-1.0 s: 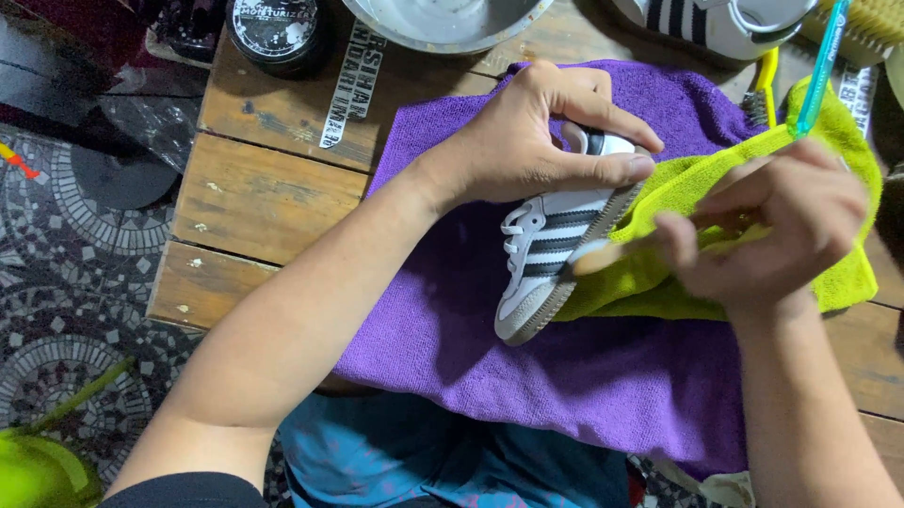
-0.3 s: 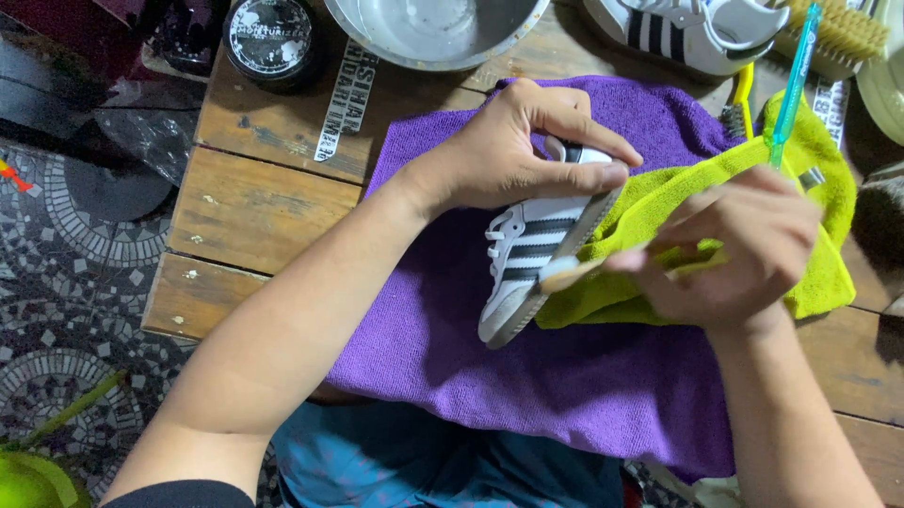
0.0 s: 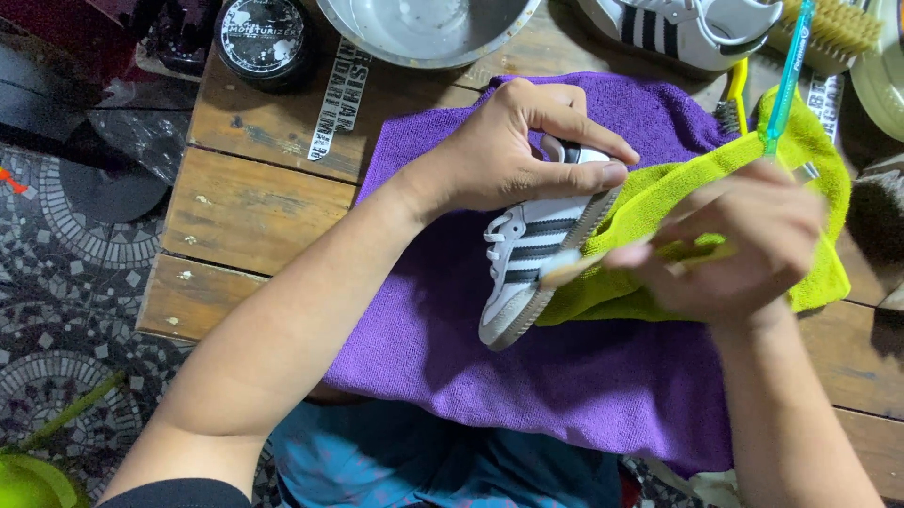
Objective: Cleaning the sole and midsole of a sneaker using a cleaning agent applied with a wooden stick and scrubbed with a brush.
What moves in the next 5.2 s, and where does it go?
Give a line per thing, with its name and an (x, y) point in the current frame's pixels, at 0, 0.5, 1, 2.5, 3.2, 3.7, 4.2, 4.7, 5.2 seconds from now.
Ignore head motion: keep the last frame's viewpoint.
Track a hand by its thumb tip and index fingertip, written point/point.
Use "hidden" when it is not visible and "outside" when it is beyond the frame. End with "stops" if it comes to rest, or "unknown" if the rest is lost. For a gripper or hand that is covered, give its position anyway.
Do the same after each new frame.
small white sneaker with black stripes: (547, 241) (549, 242) (545, 239) (602, 143) (618, 234) (618, 252) (618, 253) (617, 260) (609, 253)
wooden toothbrush with white bristles: (631, 254) (665, 223) (587, 289) (824, 171) (735, 229) (729, 239) (700, 257) (686, 268) (804, 196)
left hand: (619, 177)/(637, 156) (622, 181)/(639, 159) (618, 177)/(634, 159) (615, 227)/(651, 77) (654, 280)/(661, 197) (668, 275)/(668, 214) (659, 290)/(659, 223) (653, 289)/(661, 229) (633, 283)/(642, 216)
right hand: (608, 254)/(663, 240) (651, 209)/(709, 210) (559, 294)/(614, 279) (865, 155)/(832, 166) (750, 238)/(723, 213) (720, 256)/(738, 228) (683, 279)/(725, 240) (668, 296)/(707, 252) (829, 208)/(776, 200)

